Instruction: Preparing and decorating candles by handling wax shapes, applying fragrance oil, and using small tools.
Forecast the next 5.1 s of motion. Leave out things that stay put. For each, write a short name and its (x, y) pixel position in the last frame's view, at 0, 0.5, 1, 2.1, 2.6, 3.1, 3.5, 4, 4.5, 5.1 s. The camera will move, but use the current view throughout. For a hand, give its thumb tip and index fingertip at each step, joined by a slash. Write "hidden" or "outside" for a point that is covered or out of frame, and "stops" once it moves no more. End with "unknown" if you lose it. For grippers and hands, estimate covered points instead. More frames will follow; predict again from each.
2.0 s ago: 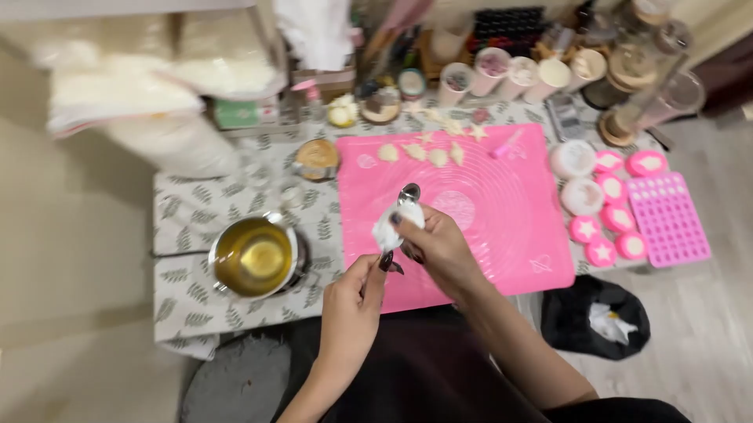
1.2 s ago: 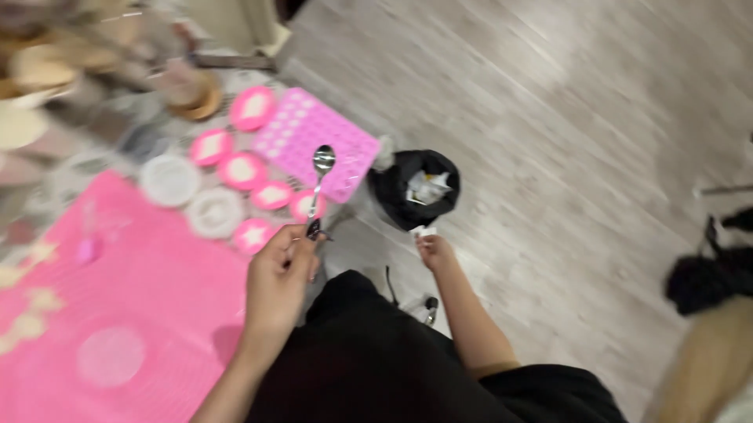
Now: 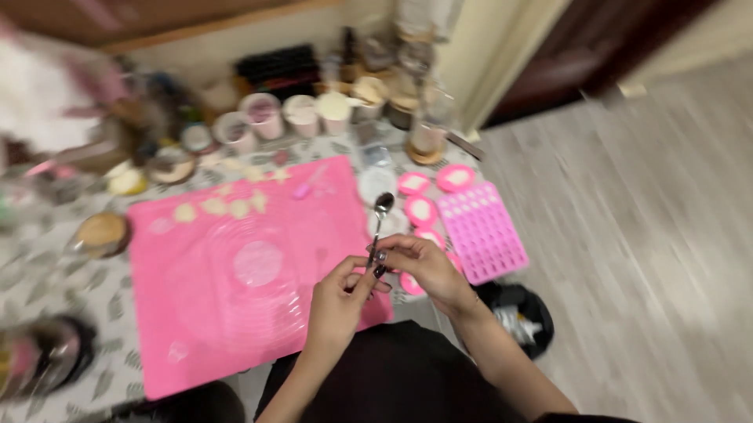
metal spoon: (378, 229) (265, 211) (256, 188) (338, 104) (314, 97) (282, 88) (282, 88) hidden hidden hidden
metal fork: (86, 245) (86, 245) (86, 245) (86, 245) (86, 245) (86, 245) (86, 245) (86, 245) (73, 243) (133, 224)
left hand: (376, 273)/(379, 267) (173, 315)/(202, 319) (92, 317)/(116, 329) (203, 238)/(169, 215) (188, 225)/(209, 224) outside outside outside outside outside
right hand: (385, 258)/(373, 253) (280, 231)/(269, 232) (269, 208)/(266, 208) (344, 87)/(345, 85) (332, 70)/(328, 57) (255, 202)/(251, 196) (199, 234)/(199, 242) (195, 261)/(198, 258) (100, 245)/(99, 234) (163, 222)/(168, 225)

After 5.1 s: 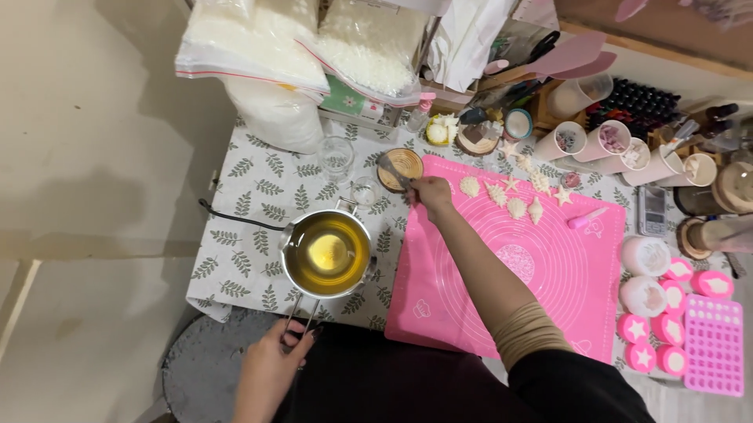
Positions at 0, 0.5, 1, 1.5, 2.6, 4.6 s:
metal fork: (394, 172) (401, 161) (398, 159) (380, 133) (382, 142) (382, 142)
round wooden coaster: (399, 169) (399, 169) (399, 169) (392, 166) (438, 225) (438, 225)
left hand: (311, 336)/(302, 336) (315, 336)/(302, 330) (313, 337)/(283, 309) (310, 337)/(283, 311) (323, 346)/(265, 308) unknown
right hand: (414, 183)/(414, 187) (419, 177)/(423, 164) (421, 160)/(428, 159) (393, 163)/(408, 136) (381, 219)/(395, 176) (505, 244)/(517, 230)

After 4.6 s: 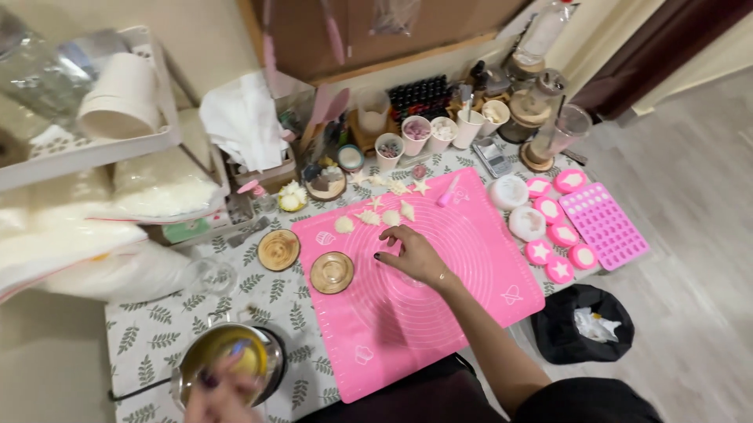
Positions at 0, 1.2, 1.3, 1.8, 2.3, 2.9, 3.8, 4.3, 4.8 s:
right hand: (379, 254)/(385, 235) (490, 191)/(445, 177) (499, 176)/(447, 166) (455, 189)/(426, 185) (497, 174)/(495, 203) (478, 194)/(467, 208) (424, 108)/(416, 87) (430, 112)/(413, 91) (436, 114)/(417, 99)

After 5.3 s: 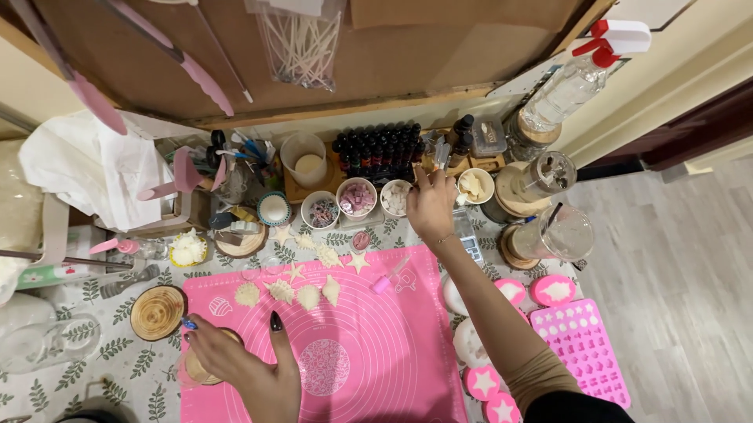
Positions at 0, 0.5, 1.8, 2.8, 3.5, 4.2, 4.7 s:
small oil bottle with red label: hidden hidden hidden (326, 259) (278, 315) (265, 321) (270, 325)
small dark oil bottle: hidden hidden hidden hidden hidden (395, 142) (403, 160)
left hand: (278, 325)/(198, 317) (280, 331)/(208, 310) (401, 139)/(422, 97) (311, 255)/(293, 233) (263, 289)/(267, 260) (238, 288)/(258, 260) (246, 288)/(269, 264)
right hand: (415, 192)/(419, 164) (438, 151)/(435, 139) (434, 319)/(441, 299) (428, 314)/(423, 298) (358, 124)/(355, 111) (413, 151)/(416, 139) (429, 155)/(420, 148)

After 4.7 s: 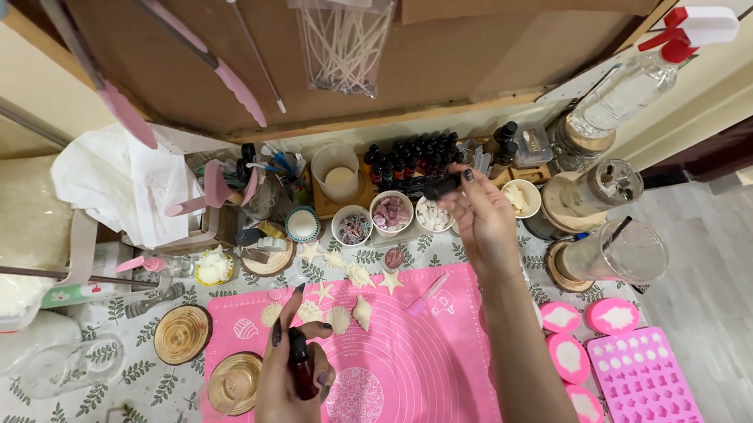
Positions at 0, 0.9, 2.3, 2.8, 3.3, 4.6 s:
small dark oil bottle: (441, 186) (423, 152) hidden hidden hidden hidden
small oil bottle with purple label: hidden hidden hidden (396, 173) (397, 207) (394, 142)
left hand: (277, 325)/(299, 296) (296, 331)/(303, 299) (280, 333)/(296, 305) (295, 332)/(311, 302) (294, 331)/(314, 304) (286, 335)/(305, 307)
right hand: (470, 180)/(459, 172) (439, 153)/(437, 149) (387, 151)/(372, 149) (428, 165)/(419, 159) (414, 180)/(411, 196) (409, 138)/(409, 128)

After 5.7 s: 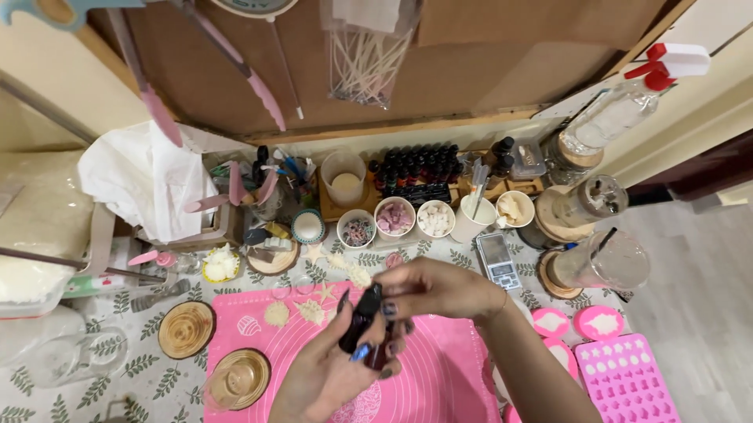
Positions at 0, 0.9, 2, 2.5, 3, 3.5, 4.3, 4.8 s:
small oil bottle with red label: (380, 347) (436, 168) hidden hidden hidden hidden hidden hidden
small oil bottle with purple label: (360, 321) (328, 334) outside (354, 416) outside stops
left hand: (342, 303)/(383, 294) (322, 349)/(348, 321) outside outside outside outside outside outside
right hand: (391, 312)/(367, 297) (431, 178)/(429, 167) outside (357, 402)/(365, 397) (359, 418)/(385, 401) outside outside outside

